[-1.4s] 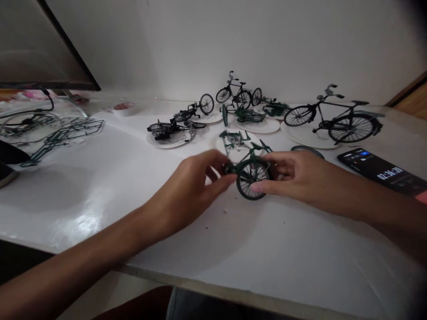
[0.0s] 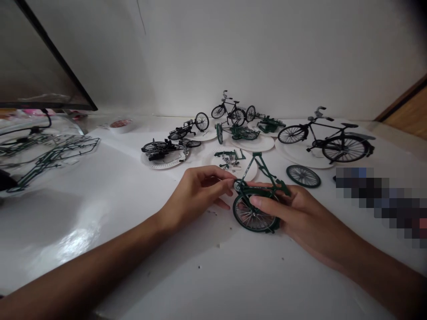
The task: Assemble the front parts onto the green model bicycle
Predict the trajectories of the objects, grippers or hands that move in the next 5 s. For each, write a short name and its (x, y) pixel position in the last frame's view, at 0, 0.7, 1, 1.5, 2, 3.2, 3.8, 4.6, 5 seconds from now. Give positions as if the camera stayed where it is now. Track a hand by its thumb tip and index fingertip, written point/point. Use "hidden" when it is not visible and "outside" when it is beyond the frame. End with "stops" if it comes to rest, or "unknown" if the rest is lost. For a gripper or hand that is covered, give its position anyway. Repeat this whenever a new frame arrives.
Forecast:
green model bicycle frame with rear wheel: (258, 195) (259, 196) (257, 199) (258, 202) (259, 211) (256, 190) (250, 178) (276, 264) (276, 271)
left hand: (238, 181)/(239, 185) (240, 183)/(241, 189) (240, 185)/(235, 193) (241, 194)/(244, 196) (243, 208)/(240, 210) (239, 194)/(242, 181) (236, 190)/(233, 177) (229, 174)/(228, 182) (213, 157)/(214, 158)
right hand: (250, 198)/(240, 182) (252, 200)/(240, 183) (249, 205)/(238, 189) (247, 205)/(242, 195) (246, 215)/(241, 208) (262, 182)/(249, 182) (264, 184)/(253, 175) (258, 237)/(250, 227) (251, 242)/(243, 234)

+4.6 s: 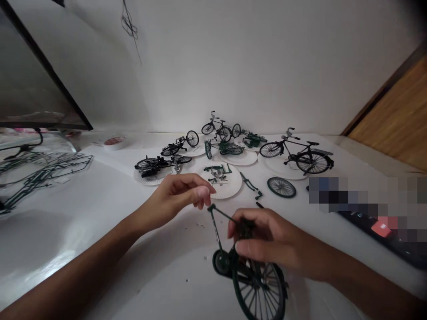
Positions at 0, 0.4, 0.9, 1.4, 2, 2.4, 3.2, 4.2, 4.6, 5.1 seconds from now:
green model bicycle frame with rear wheel: (248, 267) (254, 279) (264, 286) (255, 285) (260, 289) (260, 278) stops
green front fork: (248, 183) (248, 183) (248, 183) (248, 183) (248, 183) (248, 183) (256, 182) (252, 175) (250, 183) (247, 183)
left hand: (211, 190)/(212, 196) (201, 173)/(202, 174) (204, 170)/(207, 169) (203, 169)/(205, 169) (207, 175)/(210, 176) (209, 175)/(212, 174) (209, 171)/(211, 167) (229, 186)/(239, 183) (238, 200)/(238, 193) (232, 185)/(239, 186)
right hand: (234, 244)/(230, 237) (231, 250)/(226, 244) (231, 240)/(234, 250) (228, 236)/(231, 244) (232, 240)/(234, 252) (246, 194)/(246, 198) (264, 186)/(254, 176) (245, 177)/(252, 172) (241, 181)/(251, 180) (254, 168)/(253, 178)

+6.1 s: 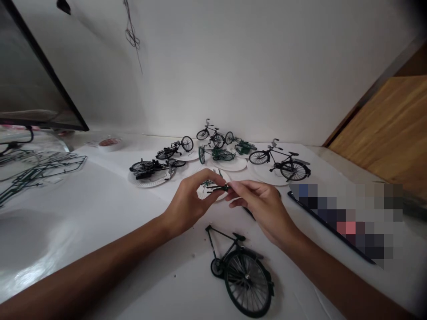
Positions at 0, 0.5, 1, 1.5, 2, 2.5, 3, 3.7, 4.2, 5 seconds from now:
green front fork: (223, 188) (220, 189) (220, 191) (219, 191) (217, 191) (218, 192) (220, 192) (221, 191) (176, 166) (170, 163)
left hand: (224, 191)/(225, 186) (220, 192)/(224, 185) (223, 195)/(225, 185) (220, 194)/(224, 181) (223, 194)/(224, 178) (226, 198)/(223, 183) (227, 198)/(224, 188) (226, 196)/(229, 191) (176, 161)/(179, 160) (174, 162)/(176, 163)
right hand: (232, 182)/(227, 187) (229, 185)/(227, 186) (228, 186)/(226, 186) (227, 187)/(227, 186) (229, 187)/(227, 186) (225, 191)/(229, 189) (228, 192)/(232, 191) (233, 188)/(233, 185) (233, 185)/(234, 185) (207, 183)/(203, 188)

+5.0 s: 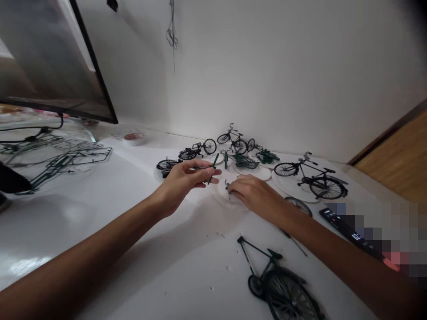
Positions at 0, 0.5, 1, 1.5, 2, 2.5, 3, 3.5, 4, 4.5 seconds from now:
green front fork: (213, 169) (220, 174) (221, 176) (219, 177) (223, 184) (244, 180) (254, 198) (258, 199) stops
left hand: (216, 169)/(213, 169) (221, 176)/(218, 174) (222, 179)/(218, 177) (222, 179)/(218, 177) (229, 189)/(225, 183) (247, 187)/(243, 177) (257, 205)/(253, 195) (262, 205)/(256, 197) (264, 206)/(258, 198) (265, 208)/(259, 202)
right hand: (236, 191)/(230, 196) (234, 191)/(229, 194) (231, 192)/(228, 194) (229, 190)/(228, 194) (267, 199)/(276, 202) (281, 196)/(288, 200) (272, 200)/(279, 204) (267, 202)/(274, 206) stops

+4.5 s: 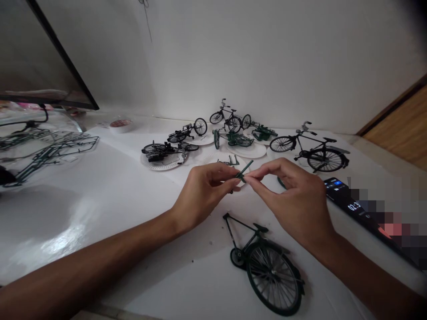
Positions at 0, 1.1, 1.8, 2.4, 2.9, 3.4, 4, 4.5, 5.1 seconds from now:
green front fork: (240, 174) (240, 187) (238, 183) (240, 187) (242, 191) (242, 191) (242, 191) (242, 191) (233, 174)
small black screwdriver: (276, 209) (276, 209) (276, 209) (272, 196) (262, 182) (260, 182) (260, 182) (259, 185) (256, 184)
left hand: (246, 181)/(242, 176) (245, 188)/(242, 188) (239, 180)/(238, 182) (241, 184)/(238, 185) (243, 189)/(243, 191) (244, 190)/(244, 191) (244, 189)/(243, 191) (245, 190)/(244, 192) (239, 176)/(233, 175)
right hand: (250, 176)/(256, 178) (243, 185)/(254, 183) (262, 174)/(264, 175) (267, 195)/(260, 190) (268, 187)/(267, 174) (266, 187)/(263, 176) (265, 189)/(262, 178) (260, 190)/(252, 186) (264, 191)/(266, 198)

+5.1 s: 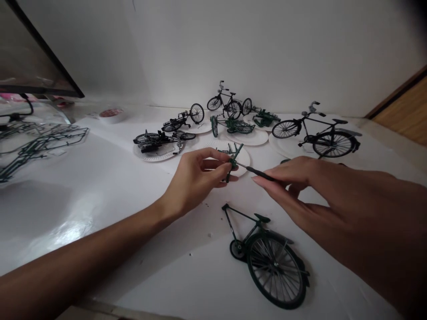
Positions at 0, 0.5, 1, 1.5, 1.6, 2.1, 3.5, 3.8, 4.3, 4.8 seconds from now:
green front fork: (233, 163) (229, 148) (230, 140) (232, 140) (235, 141) (242, 143) (246, 148) (246, 148) (247, 149) (242, 149)
small black screwdriver: (258, 172) (254, 168) (250, 170) (253, 163) (257, 163) (261, 159) (259, 160) (258, 160) (256, 161) (249, 160)
left hand: (239, 165)/(232, 164) (231, 156)/(229, 152) (228, 151)/(230, 144) (226, 153)/(235, 144) (229, 155)/(238, 145) (239, 156)/(244, 146) (241, 162)/(250, 151) (240, 161)/(251, 150) (246, 164)/(250, 152) (240, 160)/(247, 154)
right hand: (268, 179)/(270, 188) (258, 181)/(276, 197) (249, 179)/(271, 203) (255, 167)/(263, 191) (256, 166)/(259, 184) (266, 161)/(258, 183) (262, 163)/(253, 180) (262, 156)/(257, 179) (257, 170)/(253, 183) (256, 161)/(245, 178)

